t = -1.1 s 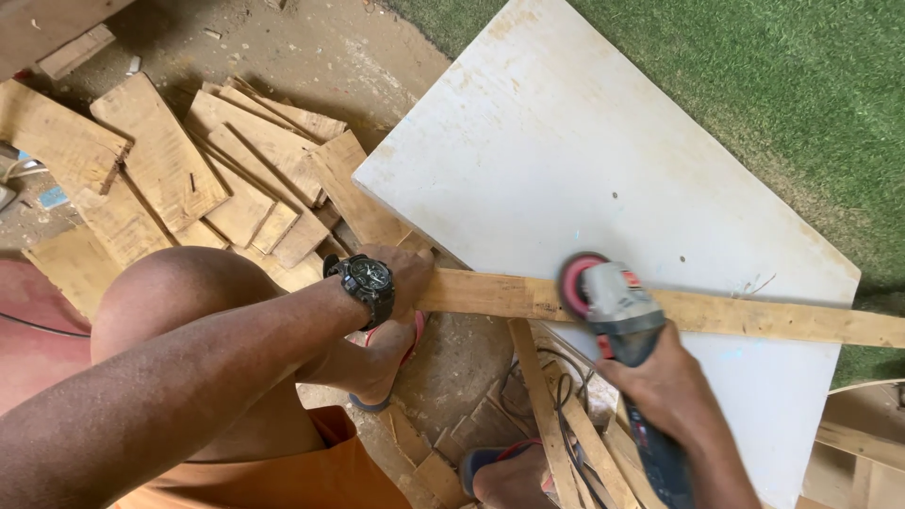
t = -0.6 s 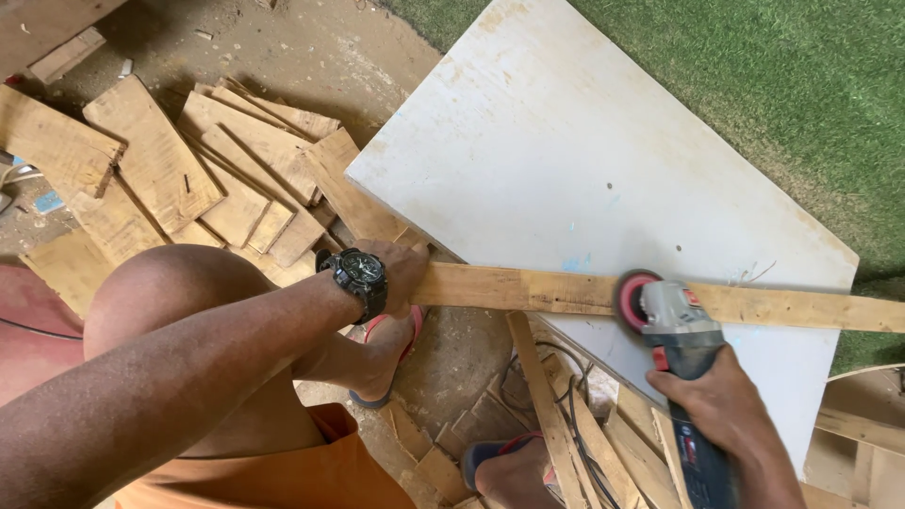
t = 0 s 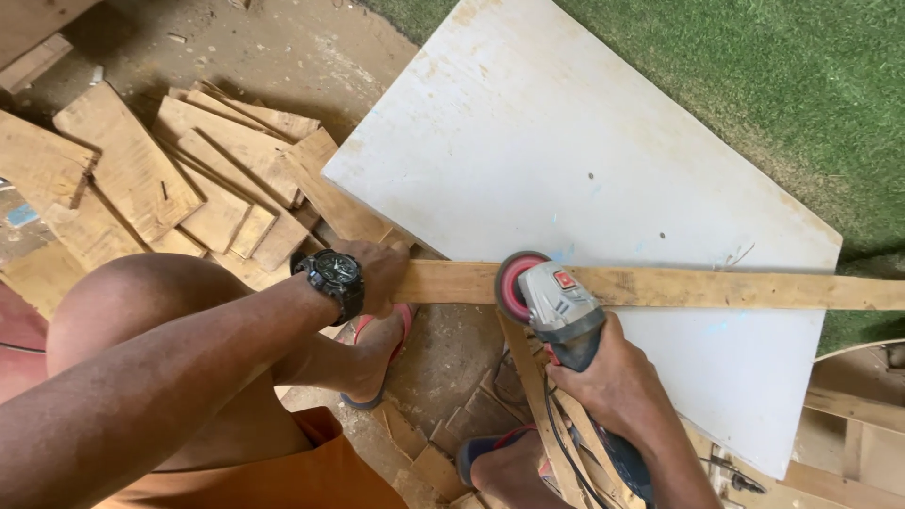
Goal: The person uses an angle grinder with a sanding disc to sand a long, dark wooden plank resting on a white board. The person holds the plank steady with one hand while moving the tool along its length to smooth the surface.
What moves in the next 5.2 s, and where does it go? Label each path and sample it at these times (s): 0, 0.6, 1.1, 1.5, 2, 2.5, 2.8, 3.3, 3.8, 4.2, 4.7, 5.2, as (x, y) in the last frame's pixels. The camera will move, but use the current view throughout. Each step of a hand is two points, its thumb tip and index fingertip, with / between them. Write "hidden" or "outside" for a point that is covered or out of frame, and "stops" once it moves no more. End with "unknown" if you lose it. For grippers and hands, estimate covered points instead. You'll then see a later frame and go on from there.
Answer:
angle grinder with pink sanding disc: (577, 344) (695, 365) (579, 353) (647, 371) (644, 354) (675, 343) (632, 338) (695, 342) (606, 353) (656, 362) (628, 366) (614, 353)
right hand: (548, 366)/(587, 322) (656, 375)/(708, 364) (549, 375)/(592, 335) (604, 392)/(652, 350) (604, 375)/(647, 333) (634, 358)/(673, 329) (596, 356)/(636, 314) (652, 354)/(683, 330) (570, 374)/(613, 336) (612, 379)/(661, 345) (587, 388)/(632, 347) (573, 376)/(620, 336)

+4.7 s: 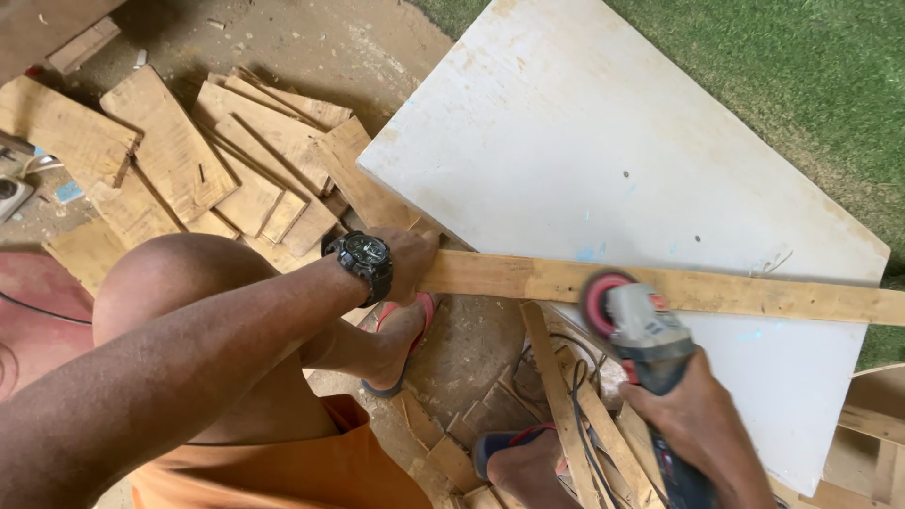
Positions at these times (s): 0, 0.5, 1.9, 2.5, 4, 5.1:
angle grinder with pink sanding disc: (660, 370) (646, 356) (613, 351) (796, 376) (636, 334) (719, 342)
right hand: (617, 391)/(664, 352) (604, 377)/(653, 339) (585, 373)/(627, 336) (746, 367)/(801, 378) (599, 353)/(645, 308) (662, 340)/(712, 324)

